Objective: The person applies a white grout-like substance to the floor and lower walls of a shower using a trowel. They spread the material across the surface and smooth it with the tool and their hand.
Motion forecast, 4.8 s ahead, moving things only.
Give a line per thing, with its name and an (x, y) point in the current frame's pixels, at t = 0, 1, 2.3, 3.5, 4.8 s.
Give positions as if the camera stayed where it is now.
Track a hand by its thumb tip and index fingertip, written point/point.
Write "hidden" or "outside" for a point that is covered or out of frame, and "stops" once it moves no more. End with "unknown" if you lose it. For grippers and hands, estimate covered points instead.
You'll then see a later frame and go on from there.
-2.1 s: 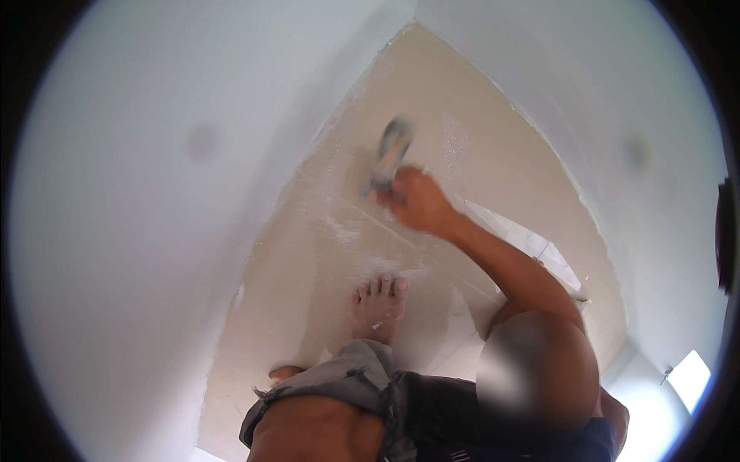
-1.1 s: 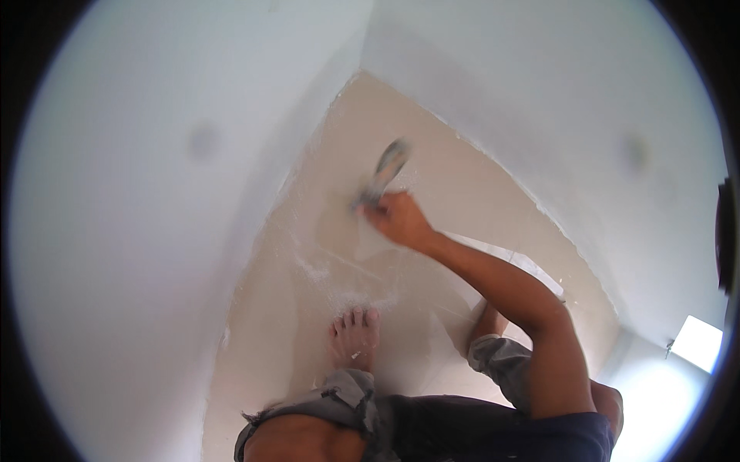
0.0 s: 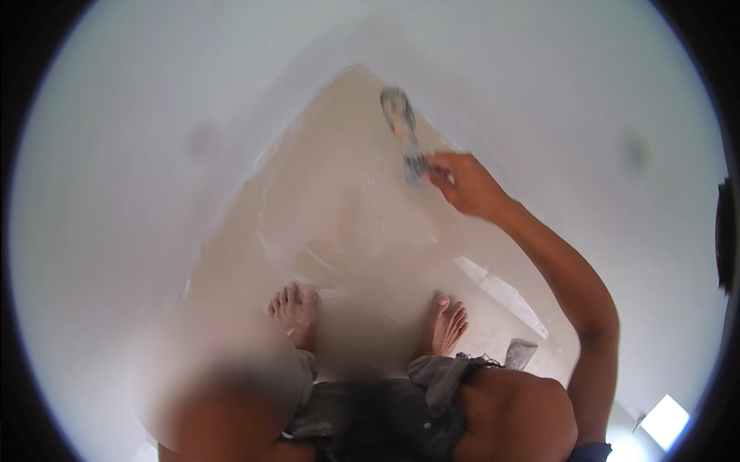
plaster-stained putty knife: (406, 139) (381, 79) (398, 117) (514, 257) (462, 198)
left hand: (310, 296)/(299, 284) (365, 114)/(355, 107) (388, 145)/(380, 145) (434, 240)/(443, 213) (341, 166)/(332, 143)
right hand: (427, 175)/(425, 166) (386, 113)/(392, 110) (401, 146)/(405, 143) (514, 271)/(516, 247) (464, 213)/(458, 189)

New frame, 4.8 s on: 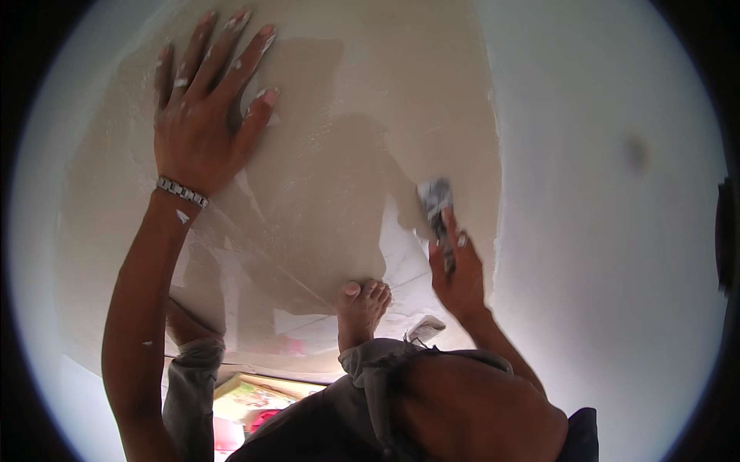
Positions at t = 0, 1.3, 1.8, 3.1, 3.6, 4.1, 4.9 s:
plaster-stained putty knife: (443, 226) (403, 287) (374, 314) (346, 318) (315, 283) (301, 301) (395, 287)
left hand: (261, 90)/(264, 34) (288, 181)/(295, 138) (218, 174)/(231, 145) (225, 181)/(241, 149) (220, 178)/(227, 144) (227, 173)/(229, 142) (374, 264)/(385, 271)
right hand: (432, 249)/(445, 210) (400, 302)/(406, 275) (357, 308)/(359, 309) (327, 302)/(321, 297) (301, 275)/(297, 261) (287, 277)/(284, 265) (389, 303)/(392, 271)

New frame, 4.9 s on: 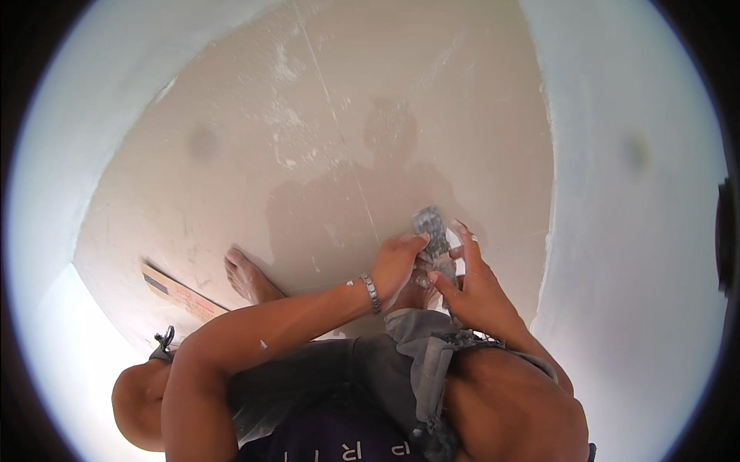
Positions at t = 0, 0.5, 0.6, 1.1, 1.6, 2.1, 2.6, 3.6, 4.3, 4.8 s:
plaster-stained putty knife: (443, 261) (405, 223) (399, 236) (384, 179) (372, 179) (456, 209) (542, 221) (490, 184) (484, 179) (460, 201)
left hand: (427, 235)/(435, 250) (390, 191)/(396, 212) (385, 195)/(392, 214) (370, 142)/(377, 159) (356, 141)/(365, 153) (414, 182)/(428, 197) (473, 43)/(454, 1) (313, 105)/(312, 63) (314, 101)/(315, 62) unknown
right hand: (436, 271)/(443, 242) (401, 229)/(393, 247) (395, 230)/(385, 250) (378, 179)/(369, 200) (370, 174)/(361, 196) (432, 219)/(440, 182) (518, 203)/(529, 193) (458, 180)/(464, 173) (445, 193)/(453, 194) (443, 208)/(449, 206)

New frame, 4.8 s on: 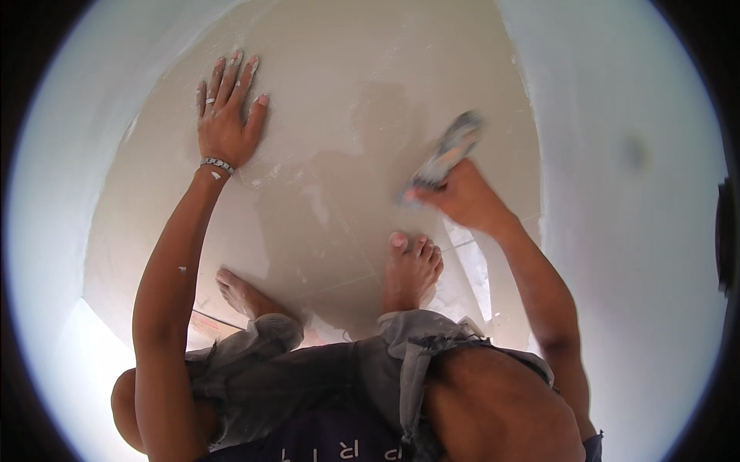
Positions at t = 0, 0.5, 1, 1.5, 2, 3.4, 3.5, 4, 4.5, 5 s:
plaster-stained putty knife: (438, 165) (435, 113) (404, 112) (481, 98) (425, 83) (412, 37) (397, 52) (415, 61) (369, 77) (359, 82)
right hand: (420, 175)/(428, 173) (412, 122)/(419, 123) (389, 124)/(401, 123) (433, 105)/(439, 108) (390, 108)/(401, 111) (398, 46)/(409, 53) (383, 68)/(398, 72) (377, 90)/(390, 98) (352, 92)/(373, 96) (347, 123)/(369, 121)

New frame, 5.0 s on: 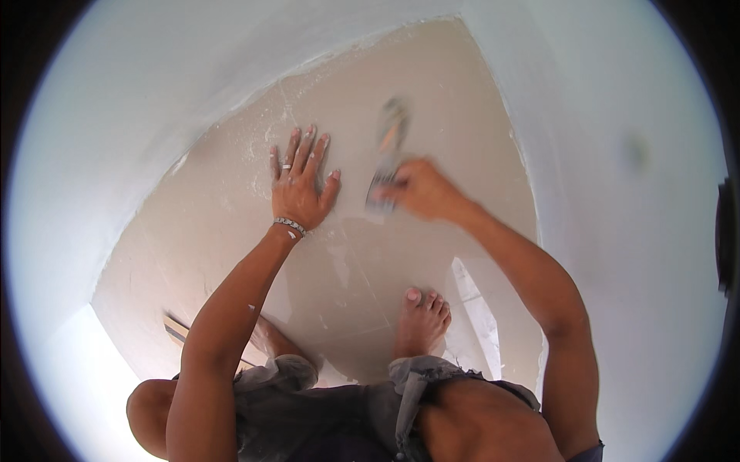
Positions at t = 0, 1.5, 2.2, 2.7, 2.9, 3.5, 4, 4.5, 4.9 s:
plaster-stained putty knife: (387, 158) (473, 59) (450, 256) (489, 246) (518, 259) (532, 221) (535, 231) stops
left hand: (332, 172)/(325, 135) (332, 168)/(328, 130) (448, 212)/(444, 204) (474, 212)/(469, 211) (504, 236)/(499, 239) (500, 223)/(499, 230) (391, 164)/(389, 156) (379, 172)/(380, 160) (379, 171)/(380, 161)
right hand: (376, 195)/(394, 194) (454, 86)/(471, 92) (463, 244)/(455, 220) (489, 274)/(497, 245) (514, 283)/(522, 258) (532, 251)/(535, 230) (533, 255)/(538, 236) stops

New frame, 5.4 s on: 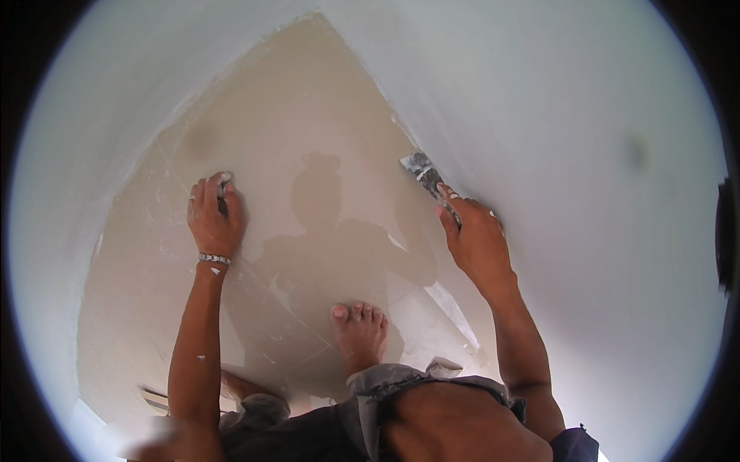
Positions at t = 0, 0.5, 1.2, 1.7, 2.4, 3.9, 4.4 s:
plaster-stained putty knife: (435, 187) (432, 182) (433, 183) (436, 188) (436, 188) (430, 177) (420, 166)
left hand: (227, 187)/(223, 175) (230, 194)/(226, 181) (229, 190)/(227, 177) (236, 196)/(232, 183) (240, 203)/(235, 191) (253, 211)/(248, 199) (254, 212)/(251, 199)
right hand: (443, 212)/(445, 189) (440, 208)/(442, 185) (444, 209)/(446, 189) (443, 210)/(446, 189) (442, 209)/(444, 189) (435, 196)/(435, 180) (428, 190)/(429, 172)

